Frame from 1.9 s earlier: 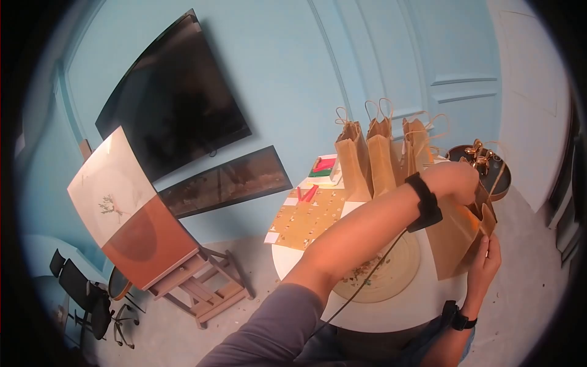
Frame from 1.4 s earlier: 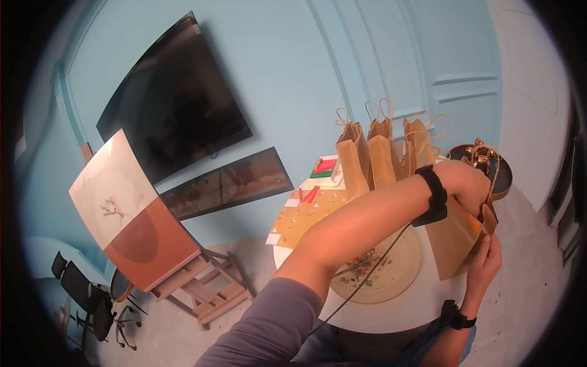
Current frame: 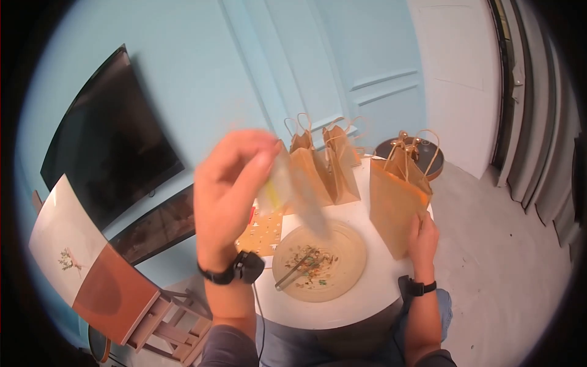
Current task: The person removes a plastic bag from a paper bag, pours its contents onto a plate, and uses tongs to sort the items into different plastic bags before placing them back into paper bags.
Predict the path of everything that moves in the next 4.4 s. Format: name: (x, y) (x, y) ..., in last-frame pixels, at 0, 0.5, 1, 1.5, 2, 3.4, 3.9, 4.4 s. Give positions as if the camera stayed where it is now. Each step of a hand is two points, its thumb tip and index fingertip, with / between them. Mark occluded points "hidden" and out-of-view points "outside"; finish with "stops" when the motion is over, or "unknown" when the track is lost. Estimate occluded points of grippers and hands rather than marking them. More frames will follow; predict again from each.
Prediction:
brown paper bag with orange trim: (397, 202) (391, 206) (377, 210) (380, 217) (388, 201) (385, 198) stops
clear zip bag with orange print: (295, 193) (294, 231) (307, 203) (319, 217) (318, 246) (301, 290) (300, 279) (303, 290)
left hand: (266, 159)/(273, 151) (312, 254)/(307, 204) (330, 247)/(329, 212) (341, 244)/(335, 243) (320, 230)/(304, 234) (316, 289)/(310, 259) (297, 290)/(293, 261) (283, 272)/(283, 265)
right hand: (410, 219)/(417, 215) (425, 208)/(418, 197) (413, 213)/(404, 201) (419, 216)/(405, 206) (407, 229)/(409, 202) (318, 297)/(307, 282) (319, 283)/(315, 277) (348, 303)/(335, 299)

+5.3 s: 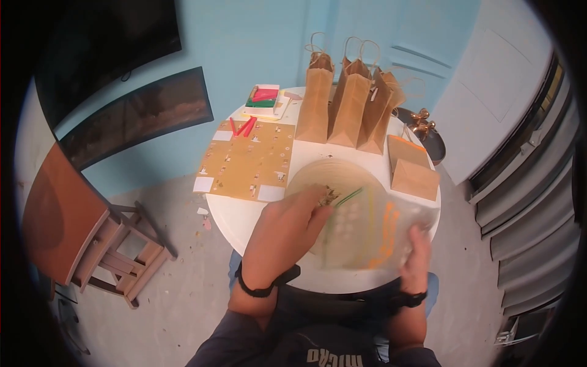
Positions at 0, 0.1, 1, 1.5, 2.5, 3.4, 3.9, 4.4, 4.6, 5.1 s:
clear zip bag with orange print: (374, 234) (404, 204) (382, 167) (389, 164) (352, 186) (342, 184) (300, 129) (252, 168) (246, 169) (252, 167)
metal tongs: hidden hidden (310, 191) (320, 193) hidden hidden hidden hidden hidden (321, 204)
left hand: (326, 211)/(320, 192) (314, 209)/(304, 196) (304, 216)/(298, 213) (323, 214)/(306, 206) (303, 161)/(301, 165) (289, 159)/(286, 162) (161, 165)/(198, 136) (191, 153)/(197, 150) (197, 154)/(203, 151) (226, 160)/(220, 154)
right hand: (414, 228)/(409, 210) (438, 203)/(436, 190) (375, 146)/(400, 138) (388, 138)/(407, 135) (410, 151)/(403, 152) (396, 175)/(392, 179) (362, 137)/(364, 115) (258, 203)/(260, 205) (246, 201)/(252, 200) (372, 100)/(383, 102)

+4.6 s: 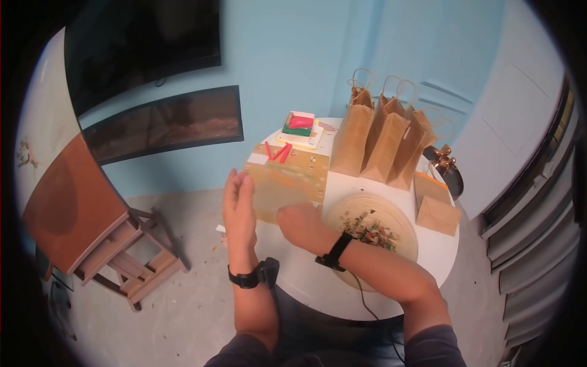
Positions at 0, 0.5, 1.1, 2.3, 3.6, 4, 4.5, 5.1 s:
brown paper bag with torn sticker: (409, 151) (408, 152) (413, 145) (509, 283) (478, 264) (432, 263) (416, 270) (471, 201)
clear zip bag with orange print: hidden hidden hidden hidden (534, 164) (481, 164) (462, 167) (450, 159)
left hand: (245, 176)/(248, 173) (273, 186)/(264, 178) (290, 187)/(280, 176) (507, 239)/(508, 243) (554, 104)/(544, 97) (514, 78)/(503, 77) (482, 82)/(472, 81) (450, 77)/(445, 78)
right hand: (283, 226)/(288, 226) (407, 139)/(416, 141) (426, 136)/(425, 134) (485, 284)/(493, 280) (462, 295)/(472, 287) (432, 296)/(439, 287) (427, 305)/(433, 290) (485, 235)/(483, 229)

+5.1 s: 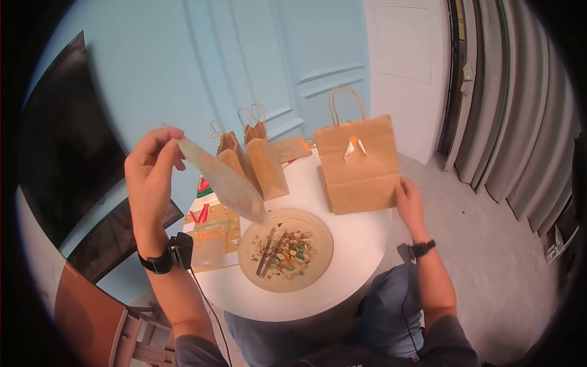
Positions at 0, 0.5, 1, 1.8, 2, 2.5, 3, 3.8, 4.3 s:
brown paper bag with torn sticker: (359, 166) (347, 183) (341, 192) stops
clear zip bag with orange print: (223, 180) (221, 220) (276, 241) (305, 273) (311, 263) (334, 230) (346, 223) (292, 213) (275, 215)
metal tongs: (270, 252) (270, 252) (270, 252) (270, 252) (269, 250) (267, 244) (266, 239) (236, 234) (242, 238)
left hand: (174, 140)/(181, 137) (193, 183)/(203, 178) (271, 211)/(264, 207) (281, 239)/(282, 219) (289, 230)/(290, 218) (300, 190)/(296, 188) (277, 252)/(264, 244) (240, 247)/(231, 248) (243, 250)/(235, 253)
right hand: (398, 184)/(395, 179) (373, 186)/(375, 186) (339, 193)/(331, 176) (349, 265)/(343, 258) (378, 259)/(368, 243) (367, 242)/(337, 232) (383, 202)/(364, 202) (289, 189)/(291, 186) (263, 194)/(273, 184)

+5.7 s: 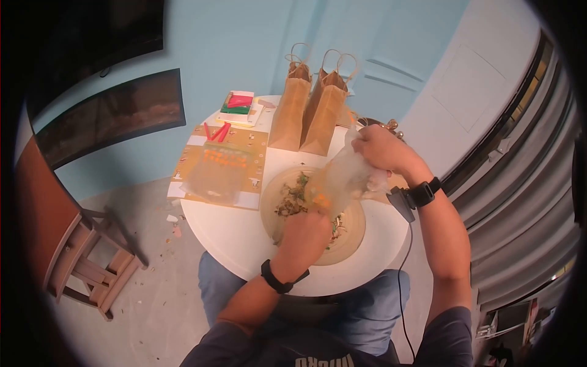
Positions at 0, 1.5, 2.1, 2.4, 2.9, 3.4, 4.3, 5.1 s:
clear zip bag with orange print: (344, 179) (366, 181) (370, 186) (376, 188) (382, 175) (351, 189) (217, 139) (215, 172)
left hand: (329, 228)/(319, 221) (315, 254)/(300, 243) (330, 249)/(309, 239) (333, 248)/(313, 237) (341, 208)/(342, 192) (294, 193)/(291, 180) (208, 114)/(218, 117) (217, 200)/(201, 170)
right hand: (355, 143)/(362, 153) (371, 147)/(379, 155) (373, 158)/(378, 160) (380, 152)/(382, 155) (426, 146)/(414, 154) (410, 195)/(404, 203) (368, 224)/(362, 226) (377, 225)/(372, 228)

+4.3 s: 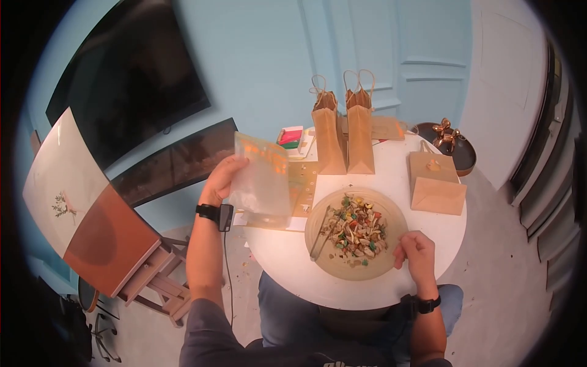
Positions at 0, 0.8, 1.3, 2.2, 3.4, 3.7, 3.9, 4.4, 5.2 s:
clear zip bag with orange print: (260, 177) (273, 202) (278, 200) stops
brown paper bag with handles: (360, 133) (360, 133) (360, 133) (447, 143) (459, 245) (466, 240) (464, 250) (434, 243) (413, 257)
clear zip bag with orange print: hidden hidden hidden hidden hidden (469, 225) (502, 202) (434, 137) (357, 152)
left hand: (247, 159)/(257, 160) (274, 226)/(261, 202) (302, 223)/(289, 188) (324, 283)/(324, 234) (438, 256)/(436, 250) (470, 213)/(476, 214) (507, 157)/(508, 149) (431, 45)/(425, 37) (329, 80)/(327, 71)
right hand: (404, 238)/(399, 241) (416, 238)/(411, 242) (397, 174)/(401, 173) (475, 155)/(473, 169) (464, 282)/(465, 279) (460, 283)/(460, 281) (469, 279)/(469, 277) (424, 290)/(447, 273) (421, 301)/(428, 283)

